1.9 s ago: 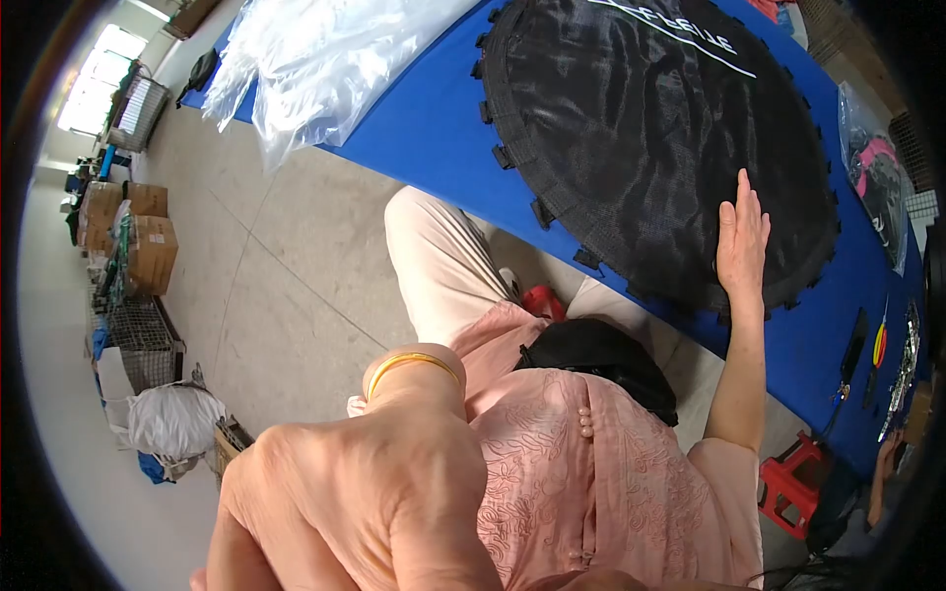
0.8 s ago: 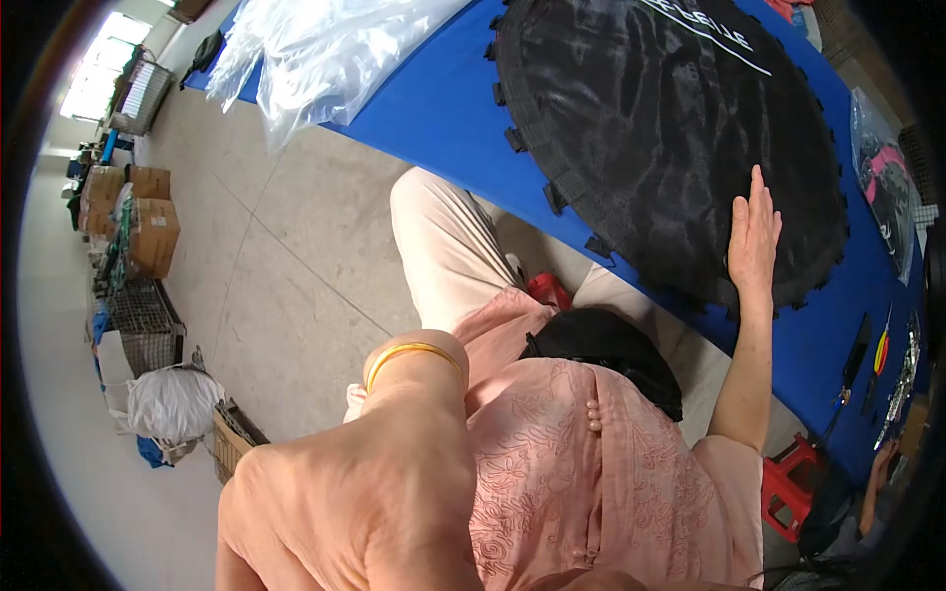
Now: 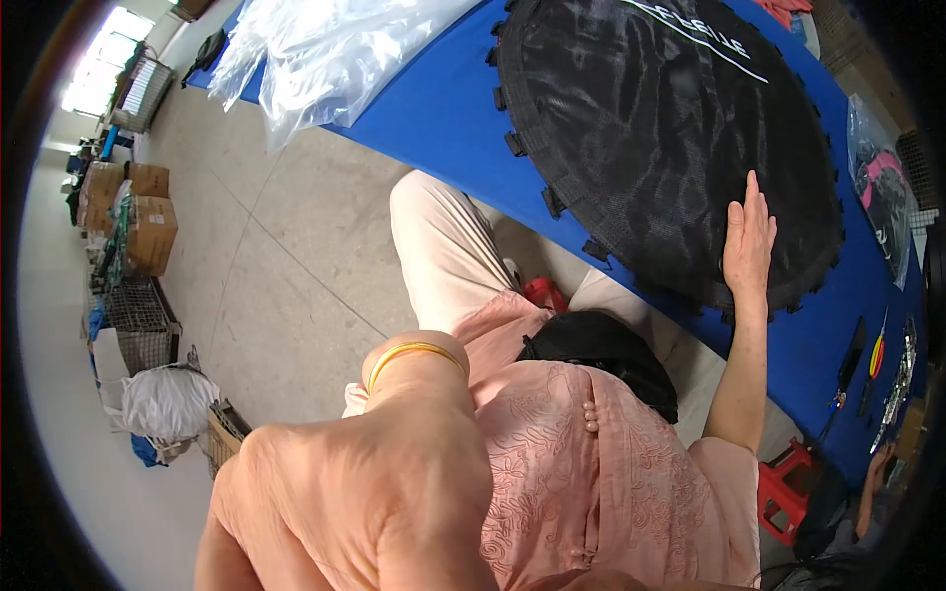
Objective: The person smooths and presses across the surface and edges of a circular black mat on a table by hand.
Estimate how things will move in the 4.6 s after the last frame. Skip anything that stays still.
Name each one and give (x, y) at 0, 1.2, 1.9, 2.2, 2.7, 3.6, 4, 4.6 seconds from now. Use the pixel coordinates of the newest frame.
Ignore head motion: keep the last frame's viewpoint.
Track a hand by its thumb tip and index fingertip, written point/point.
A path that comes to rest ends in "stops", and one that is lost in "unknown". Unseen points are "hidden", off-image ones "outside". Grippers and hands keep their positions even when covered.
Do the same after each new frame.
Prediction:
round black mat with white logo: (668, 143) (668, 143) (668, 143) (668, 143) (693, 130) (695, 129) (698, 131) (707, 136)
left hand: outside (182, 360)/(329, 393) (460, 153)/(499, 183) (615, 253)/(621, 234) (588, 240)/(613, 211) (711, 277)/(713, 234) (709, 248)/(703, 205) (696, 278)/(698, 237)

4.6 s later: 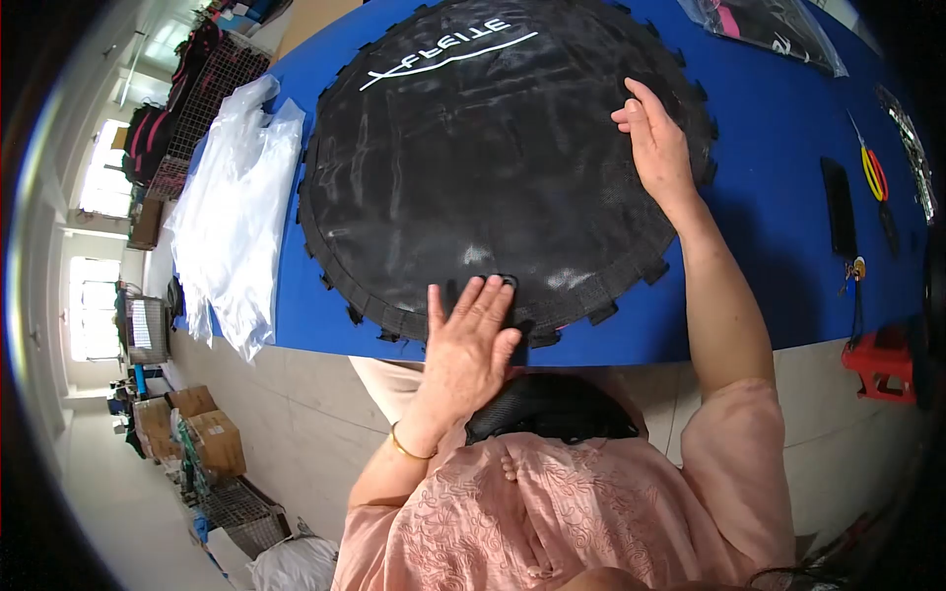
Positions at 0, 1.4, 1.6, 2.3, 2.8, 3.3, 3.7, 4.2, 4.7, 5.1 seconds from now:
left hand: (515, 331)/(503, 287) (607, 291)/(599, 248) (616, 261)/(609, 221) (497, 137)/(482, 110) (401, 168)/(391, 147) (361, 183)/(354, 162) (385, 257)/(403, 206) (401, 178)/(409, 134) (467, 142)/(484, 103) (474, 135)/(484, 96)
right hand: (631, 103)/(626, 84) (660, 92)/(664, 74) (659, 93)/(662, 74) (654, 95)/(657, 76) (650, 98)/(654, 79) (648, 98)/(652, 81) (646, 100)/(650, 82) stops

